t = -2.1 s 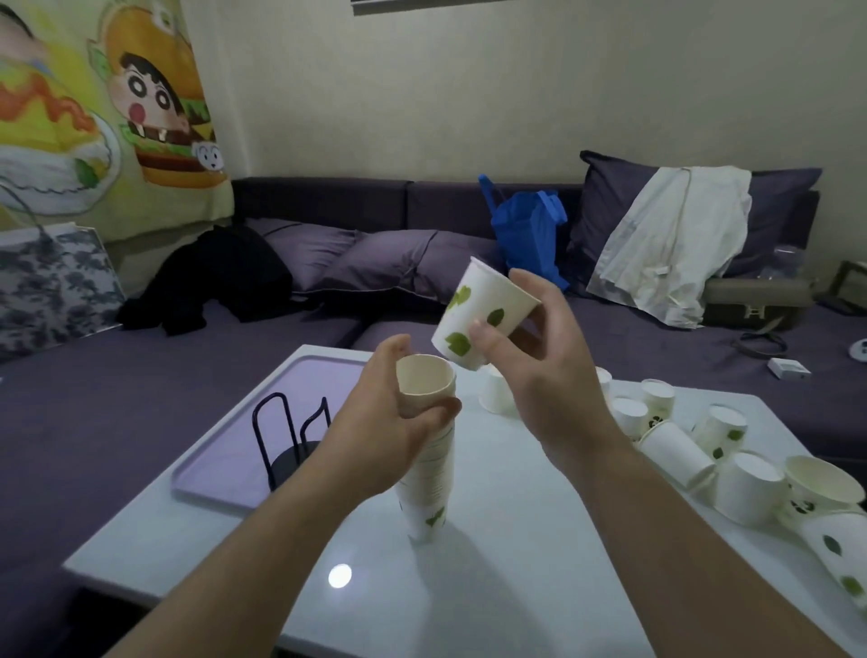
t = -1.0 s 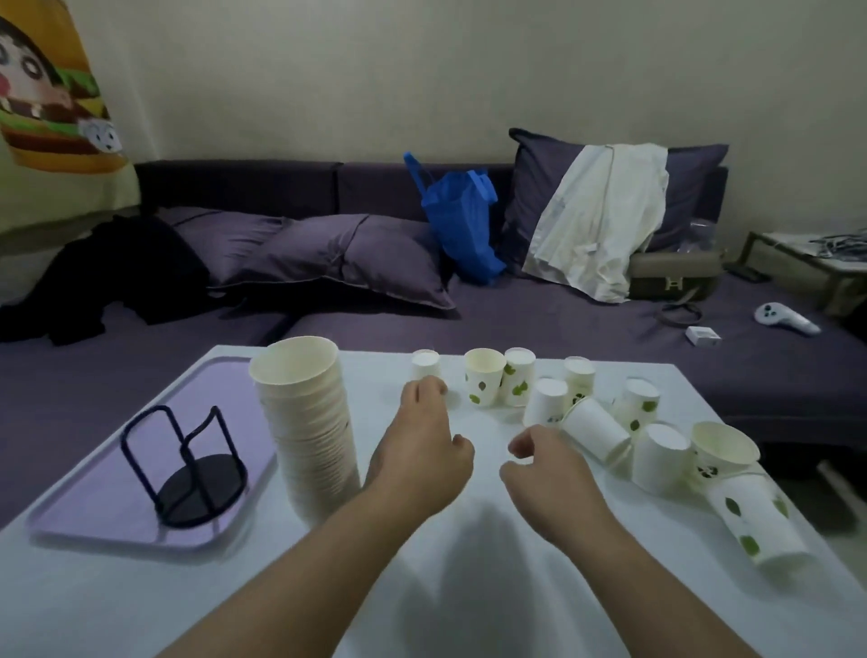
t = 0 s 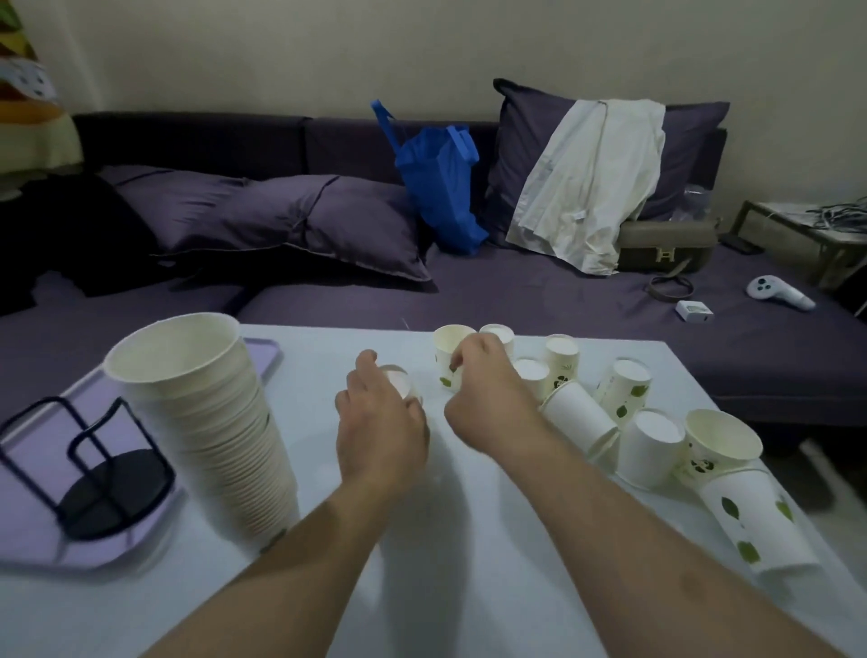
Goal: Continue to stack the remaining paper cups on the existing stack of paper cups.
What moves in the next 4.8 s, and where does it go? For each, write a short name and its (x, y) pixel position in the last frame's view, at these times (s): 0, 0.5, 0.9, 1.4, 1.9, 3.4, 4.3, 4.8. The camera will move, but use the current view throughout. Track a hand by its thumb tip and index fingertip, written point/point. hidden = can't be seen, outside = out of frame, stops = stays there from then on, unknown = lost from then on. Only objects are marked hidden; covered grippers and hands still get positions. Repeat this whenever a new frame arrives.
tall stack of paper cups: (217, 434) (217, 434) (217, 434) (217, 434) (207, 477) (164, 479) (217, 462) (211, 469)
white paper cup: (398, 387) (403, 457) (358, 553) (34, 246) (174, 360) hidden hidden hidden
leaf-print paper cup: (452, 354) (452, 362) (361, 393) (446, 345) (398, 310) hidden hidden hidden
left hand: (410, 396)/(373, 353) (403, 463)/(380, 417) (419, 575)/(377, 460) (105, 288)/outside (218, 375)/(137, 280) (248, 410)/(165, 272) (228, 346)/(213, 280) (276, 366)/(256, 279)
right hand: (471, 398)/(458, 369) (463, 391)/(448, 388) (369, 427)/(365, 437) (449, 399)/(437, 388) (390, 378)/(378, 355) (308, 462)/(324, 329) (374, 435)/(363, 348) (427, 440)/(425, 374)

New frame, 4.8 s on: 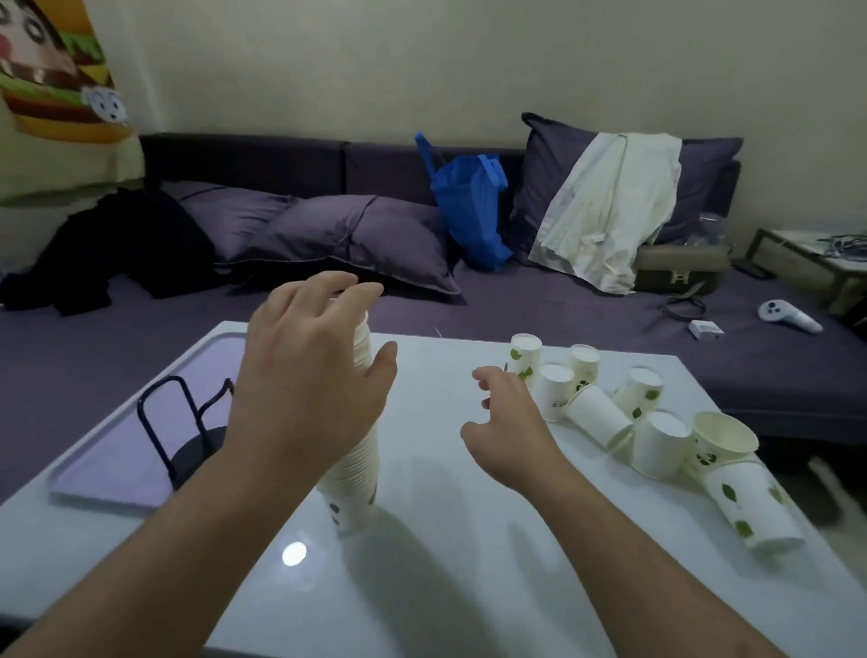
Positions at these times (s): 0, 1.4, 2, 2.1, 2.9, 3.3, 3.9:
white paper cup: (551, 391) (488, 456) (491, 463) (496, 473) (317, 269) (329, 305) (339, 330)
white paper cup: (599, 415) hidden (539, 425) (532, 416) (528, 436) (527, 431) (450, 300)
left hand: (384, 351)/(371, 288) (510, 459)/(481, 435) (522, 451)/(471, 433) (519, 455)/(473, 439) (347, 218)/(301, 219) (372, 250)/(338, 284) (382, 347)/(349, 290)
right hand: (476, 423)/(473, 370) (568, 434)/(574, 399) (517, 417)/(537, 395) (510, 404)/(532, 392) (504, 417)/(527, 402) (500, 414)/(522, 399) (445, 294)/(470, 249)

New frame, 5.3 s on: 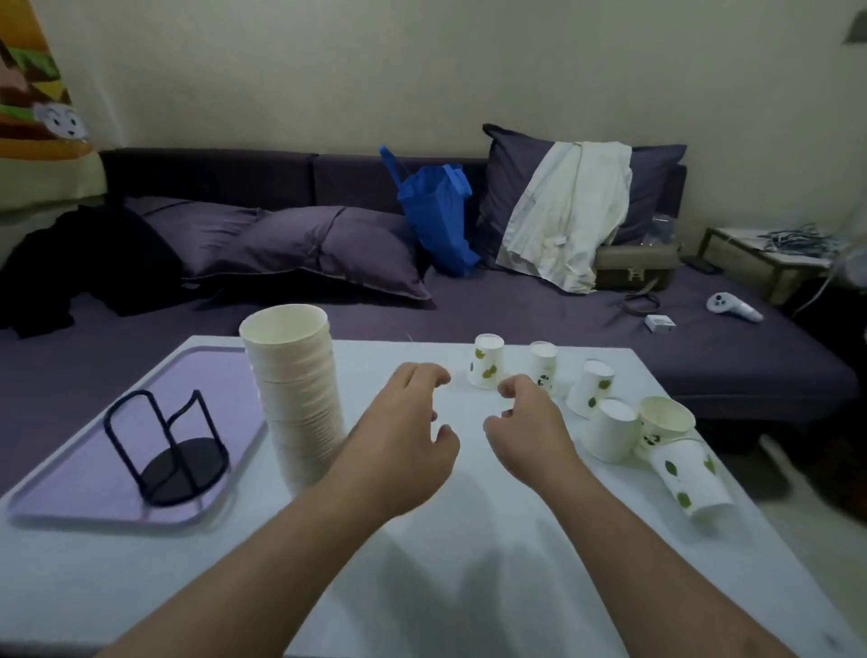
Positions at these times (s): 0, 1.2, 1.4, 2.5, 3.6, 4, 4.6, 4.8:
tall stack of paper cups: (298, 400) (298, 400) (298, 400) (298, 400) (297, 425) (294, 433) (294, 419) (301, 415)
leaf-print paper cup: (486, 361) (486, 361) (471, 364) (450, 340) (330, 296) (223, 246) (239, 319) hidden
panda-print paper cup: (542, 366) (458, 434) (453, 448) (371, 284) (283, 323) hidden hidden hidden
left hand: (450, 418)/(449, 363) (475, 435)/(455, 415) (471, 445)/(448, 424) (374, 271)/(322, 247) (312, 332)/(232, 247) (314, 341)/(250, 271) (317, 354)/(261, 270) (351, 346)/(352, 265)
right hand: (495, 423)/(498, 388) (484, 367)/(484, 328) (478, 378)/(470, 347) (466, 334)/(433, 320) (378, 291)/(367, 276) (263, 274)/(289, 240) (331, 315)/(346, 268) (413, 343)/(416, 315)

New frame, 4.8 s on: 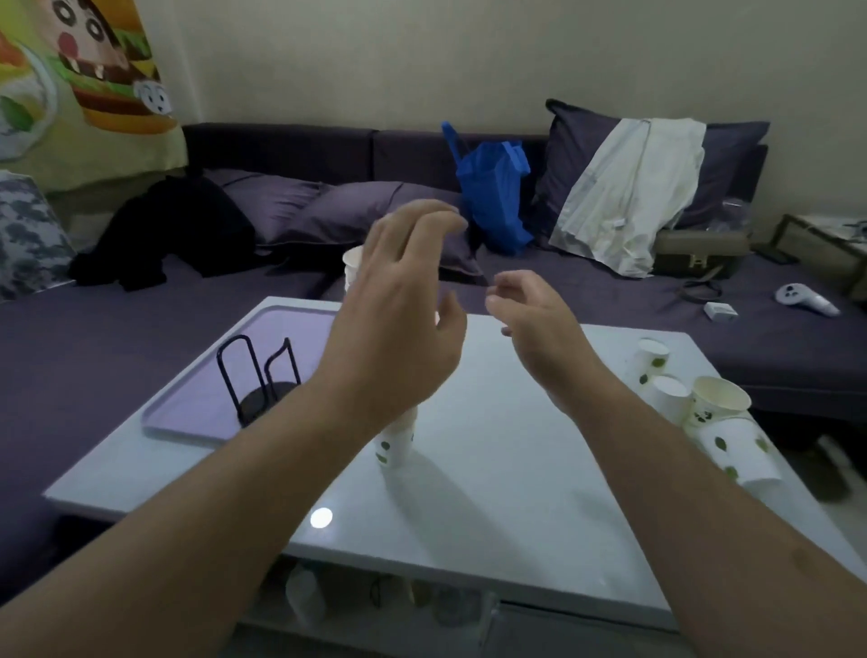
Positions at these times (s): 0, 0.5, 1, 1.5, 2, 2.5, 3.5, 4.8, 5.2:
tall stack of paper cups: (394, 421) (394, 421) (394, 421) (394, 421) (394, 421) (394, 421) (394, 421) (385, 362) (382, 358)
white paper cup: (667, 399) (625, 399) (583, 399) (539, 400) (544, 410) (537, 409) (388, 162) hidden hidden
panda-print paper cup: (717, 403) (717, 403) (717, 403) (717, 403) (709, 395) (701, 387) (577, 273) (385, 264) (387, 261)
left hand: (445, 296)/(452, 226) (518, 434)/(528, 393) (519, 442)/(530, 413) (575, 434)/(521, 373) (575, 415)/(526, 383) (566, 414)/(523, 383) (427, 152)/(375, 103) (404, 297)/(375, 238) (430, 283)/(370, 219)
right hand: (489, 301)/(489, 279) (645, 419)/(646, 390) (661, 411)/(649, 385) (579, 393)/(558, 381) (692, 418)/(696, 405) (723, 388)/(696, 378) (606, 270)/(610, 245) (390, 286)/(377, 227) (424, 300)/(431, 237)

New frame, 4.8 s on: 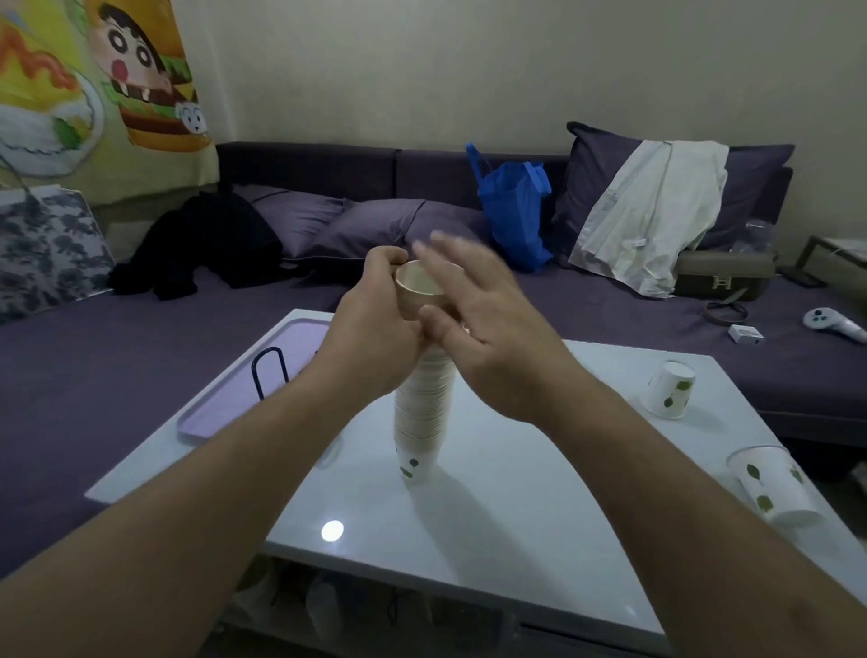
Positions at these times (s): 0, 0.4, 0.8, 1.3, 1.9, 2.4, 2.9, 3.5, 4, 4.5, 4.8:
tall stack of paper cups: (423, 380) (419, 375) (417, 375) (416, 358) (416, 358) (416, 358) (416, 358) (416, 358) (416, 358) (416, 358) (417, 367)
leaf-print paper cup: (669, 388) (669, 388) (669, 388) (669, 388) (669, 388) (669, 388) (652, 389) (587, 336) (555, 329) (535, 340) (528, 313)
leaf-print paper cup: (774, 484) (774, 484) (774, 484) (774, 484) (721, 444) (591, 427) (567, 426) (520, 394) (421, 160) (422, 245) hidden
left hand: (439, 318)/(413, 260) (466, 305)/(409, 243) (449, 301)/(396, 244) (575, 398)/(580, 352) (595, 456)/(598, 437) (594, 451)/(558, 427) (578, 446)/(541, 420) (526, 373)/(509, 374) (446, 204)/(394, 178) (443, 256)/(376, 217) (418, 247)/(410, 235)
right hand: (430, 308)/(417, 251) (460, 321)/(467, 261) (571, 377)/(580, 336) (636, 421)/(622, 384) (688, 452)/(699, 428) (668, 397)/(681, 366) (644, 394)/(666, 372) (605, 335)/(563, 333) (560, 334)/(539, 320) (537, 347)/(526, 326) (517, 319)/(545, 269)

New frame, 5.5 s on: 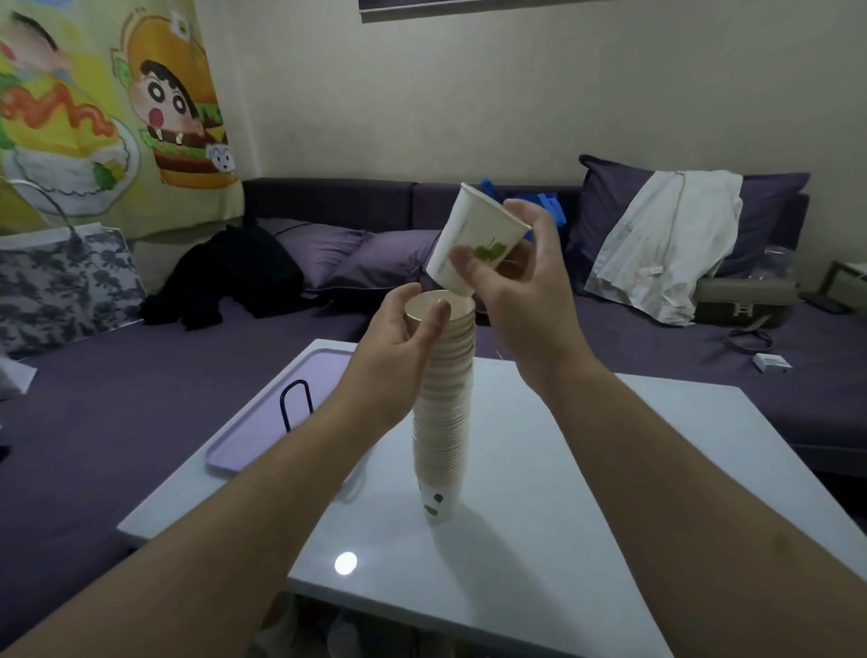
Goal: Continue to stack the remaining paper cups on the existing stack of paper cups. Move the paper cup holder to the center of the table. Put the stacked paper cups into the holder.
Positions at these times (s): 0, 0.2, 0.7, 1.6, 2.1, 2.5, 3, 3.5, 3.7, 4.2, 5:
tall stack of paper cups: (442, 404) (442, 410) (439, 402) (463, 337) (463, 344) (463, 344) (463, 344) (463, 344) (463, 344) (464, 345) (461, 369)
black wire cup holder: (298, 407) (298, 407) (298, 407) (298, 407) (298, 407) (298, 407) (324, 426) (404, 480) stops
leaf-print paper cup: (475, 240) (451, 276) (436, 309) hidden hidden hidden hidden hidden hidden hidden hidden
left hand: (445, 300)/(433, 282) (447, 306)/(437, 291) (449, 381)/(427, 331) (472, 409)/(454, 378) (390, 455)/(396, 449) (285, 453)/(278, 417) (294, 422)/(310, 433) (379, 488)/(386, 502) (351, 468)/(359, 441) (461, 313)/(480, 261) (370, 385)/(364, 387)
right hand: (455, 255)/(499, 209) (436, 293)/(461, 240) (443, 387)/(477, 282) (461, 429)/(466, 392) (460, 465)/(462, 466) (325, 458)/(349, 391) (333, 459)/(346, 403) (425, 517)/(421, 469) (475, 469)/(469, 449) (438, 437)/(455, 408) (570, 369)/(571, 360)

